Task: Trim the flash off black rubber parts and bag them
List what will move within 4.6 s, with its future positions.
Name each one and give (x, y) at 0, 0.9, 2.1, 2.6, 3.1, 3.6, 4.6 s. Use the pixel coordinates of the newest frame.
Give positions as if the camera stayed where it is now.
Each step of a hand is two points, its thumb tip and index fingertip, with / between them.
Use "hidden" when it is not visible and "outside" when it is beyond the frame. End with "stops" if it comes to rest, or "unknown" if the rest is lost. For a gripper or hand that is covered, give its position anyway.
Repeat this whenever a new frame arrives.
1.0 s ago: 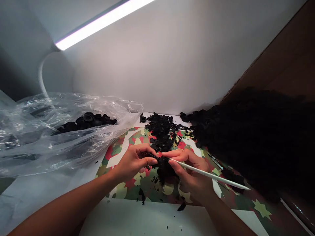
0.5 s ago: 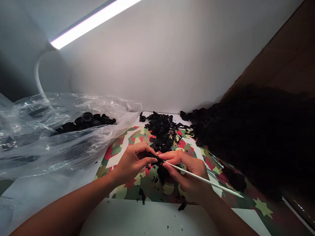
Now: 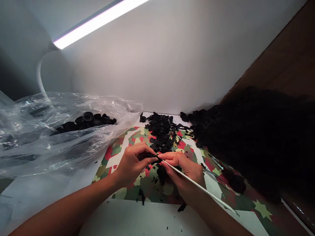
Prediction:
white pen-shaped trimming tool: (198, 186) (207, 184) (208, 183) (201, 187) (202, 183) (198, 187) (204, 155)
left hand: (157, 158)/(156, 159) (156, 156)/(156, 156) (162, 165)/(158, 151) (159, 163)/(157, 154) (161, 164)/(155, 154) (161, 164)/(155, 155) (93, 109)/(98, 105)
right hand: (165, 163)/(165, 169) (169, 163)/(169, 168) (172, 158)/(172, 164) (166, 165)/(166, 169) (168, 161)/(168, 168) (165, 163)/(163, 168) (179, 143)/(179, 148)

